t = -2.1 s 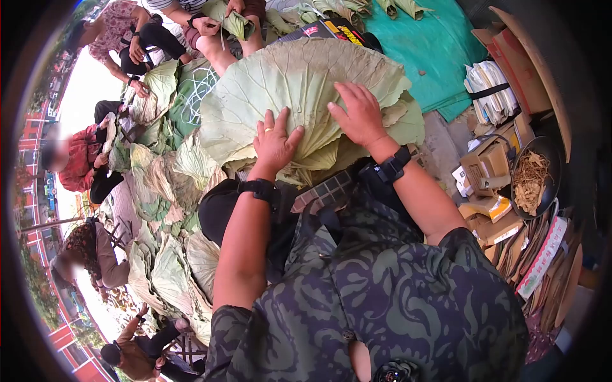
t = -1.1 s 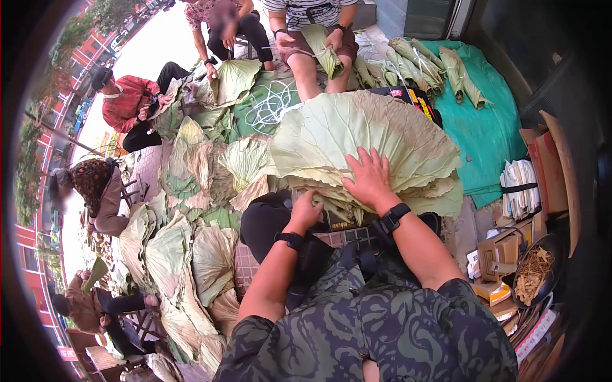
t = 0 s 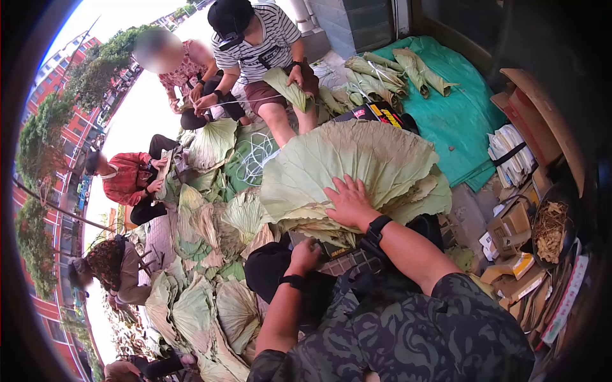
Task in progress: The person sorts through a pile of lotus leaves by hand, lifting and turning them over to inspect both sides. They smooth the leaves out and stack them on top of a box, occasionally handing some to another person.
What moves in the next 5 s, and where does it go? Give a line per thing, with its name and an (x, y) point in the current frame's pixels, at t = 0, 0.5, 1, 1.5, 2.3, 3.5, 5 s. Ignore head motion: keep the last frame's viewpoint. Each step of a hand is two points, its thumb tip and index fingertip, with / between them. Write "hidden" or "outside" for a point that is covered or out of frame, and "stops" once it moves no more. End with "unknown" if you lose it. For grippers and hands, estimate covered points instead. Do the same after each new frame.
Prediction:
left hand: (320, 249)/(314, 241) (319, 248)/(314, 241) (319, 249)/(315, 241) (320, 248)/(315, 240) (298, 213)/(294, 206) (307, 189)/(305, 182) (306, 181)/(305, 178)

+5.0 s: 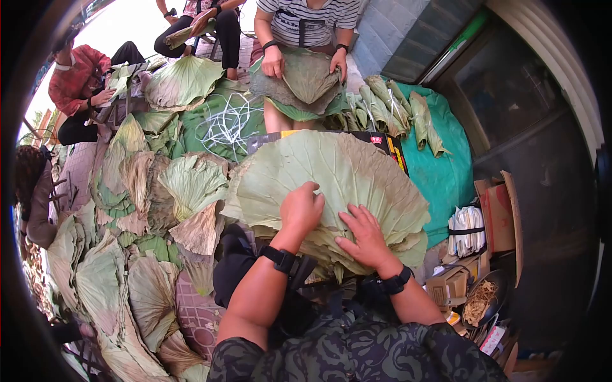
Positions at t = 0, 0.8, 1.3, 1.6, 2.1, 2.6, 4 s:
tan dried lotus leaf: (310, 78) (310, 78) (326, 97) (363, 121) (358, 190) (350, 188) (341, 186)
left hand: (320, 195)/(315, 188) (322, 193)/(317, 186) (325, 193)/(320, 185) (340, 195)/(336, 182) (320, 193)/(311, 182) (309, 192)/(289, 179) (266, 176)/(256, 172)
right hand: (338, 241)/(342, 213) (313, 126)/(333, 86) (348, 92)/(354, 93) (405, 161)/(405, 154) (383, 218)/(389, 210) (382, 218)/(403, 196) (340, 228)/(348, 204)

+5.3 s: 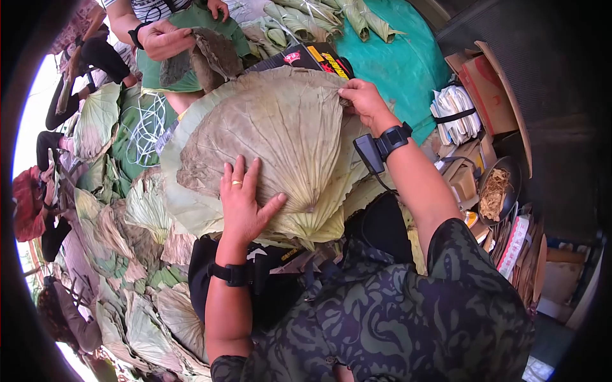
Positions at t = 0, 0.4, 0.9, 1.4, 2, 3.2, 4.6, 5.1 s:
tan dried lotus leaf: (270, 138) (268, 133) (245, 151) (245, 151) (245, 151) (245, 151) hidden hidden
wrinkled gray-brown lotus leaf: (206, 57) (206, 57) (172, 74) (192, 29) (259, 176) (258, 150) (267, 149) (265, 152)
left hand: (281, 195)/(254, 160) (283, 196)/(254, 161) (282, 197)/(252, 163) (260, 191)/(240, 168) (239, 196)/(235, 186) (221, 202)/(216, 200) (260, 182)/(237, 161) (231, 179)/(214, 164)
right hand: (335, 92)/(336, 89) (338, 101)/(341, 90) (182, 60)/(192, 27) outside (315, 196)/(303, 184) (314, 171)/(312, 147) (285, 168)/(282, 137) (286, 215)/(272, 176)

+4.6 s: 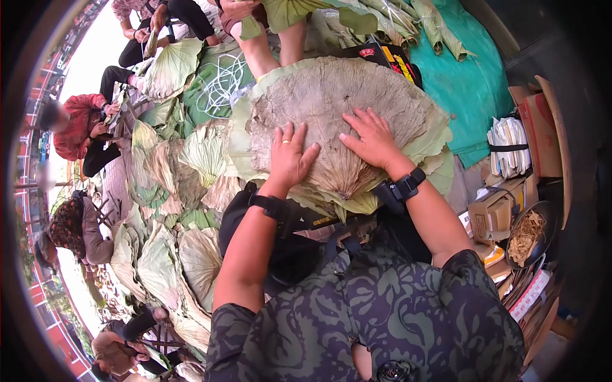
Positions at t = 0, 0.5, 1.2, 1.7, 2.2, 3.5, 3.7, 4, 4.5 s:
large green lotus leaf: (292, 11) (292, 11) (265, 32) outside (343, 115) (356, 128) (363, 128) (366, 130) (378, 126)
left hand: (316, 146)/(302, 125) (292, 138)/(281, 122) (285, 130)/(276, 118) (289, 148)/(288, 138) (274, 151)/(275, 145) (302, 162)/(282, 143) (302, 161)/(278, 141) (307, 165)/(291, 145) (355, 186)/(342, 153)
right hand: (341, 139)/(345, 114) (331, 178)/(328, 142) (283, 49)/(291, 47) outside (382, 151)/(380, 152) (371, 149)/(378, 126) (391, 149)/(398, 129) (430, 133)/(441, 121) (439, 125)/(447, 120)

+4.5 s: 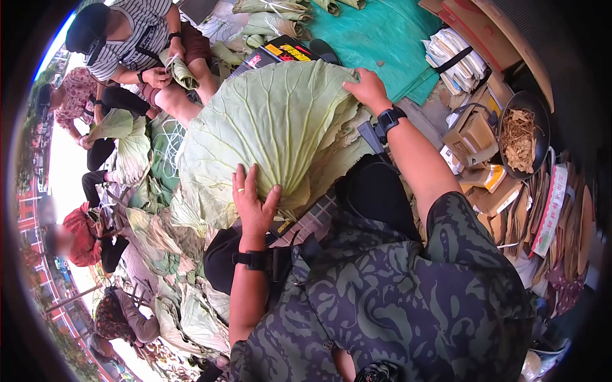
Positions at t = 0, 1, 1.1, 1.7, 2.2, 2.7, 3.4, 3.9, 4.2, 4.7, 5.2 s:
large green lotus leaf: (263, 129) (265, 130) (264, 131) (267, 131) (268, 131) (268, 130) (268, 133) (258, 132) (257, 142) stops
left hand: (278, 187)/(254, 166) (278, 187)/(252, 166) (275, 187)/(252, 166) (278, 188)/(253, 167) (277, 188)/(252, 166) (279, 188)/(253, 166) (279, 187)/(253, 166) (260, 190)/(238, 173) (229, 184)/(215, 177) (230, 189)/(217, 177) (230, 190)/(216, 178)
right hand: (346, 84)/(356, 73) (326, 105)/(331, 107) (324, 109)/(329, 111) (321, 104)/(322, 100) (346, 91)/(355, 92) (367, 106)/(375, 104) (306, 154)/(305, 144) (266, 178)/(261, 161) (268, 178)/(262, 162) (268, 178)/(262, 163) (255, 191)/(246, 172)

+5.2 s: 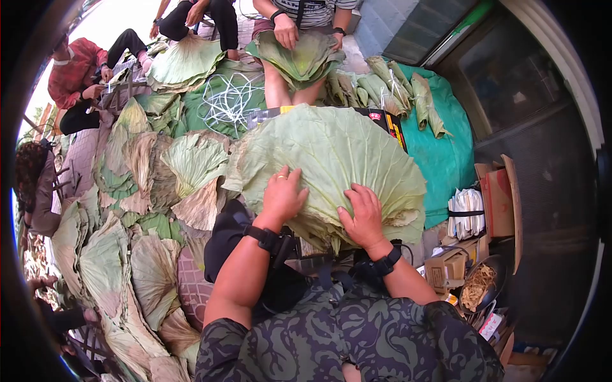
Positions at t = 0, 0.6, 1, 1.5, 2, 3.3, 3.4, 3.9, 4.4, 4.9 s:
small narrow brown-green lotus leaf: hidden hidden (328, 61) (334, 70) (357, 148) (345, 149) stops
left hand: (305, 189)/(297, 169) (304, 189)/(296, 169) (311, 176)/(303, 164) (308, 165)/(300, 154) (314, 174)/(309, 161) (326, 164)/(315, 150) (326, 164)/(316, 148) (329, 171)/(322, 153) (339, 186)/(339, 169) (337, 188)/(337, 170)
right hand: (341, 210)/(349, 191) (341, 210)/(348, 191) (358, 161)/(369, 143) (338, 80)/(347, 80) (373, 178)/(372, 180) (351, 193)/(356, 182) (351, 194)/(356, 182) (350, 194)/(354, 182) (352, 192)/(356, 180) (344, 191)/(351, 174)

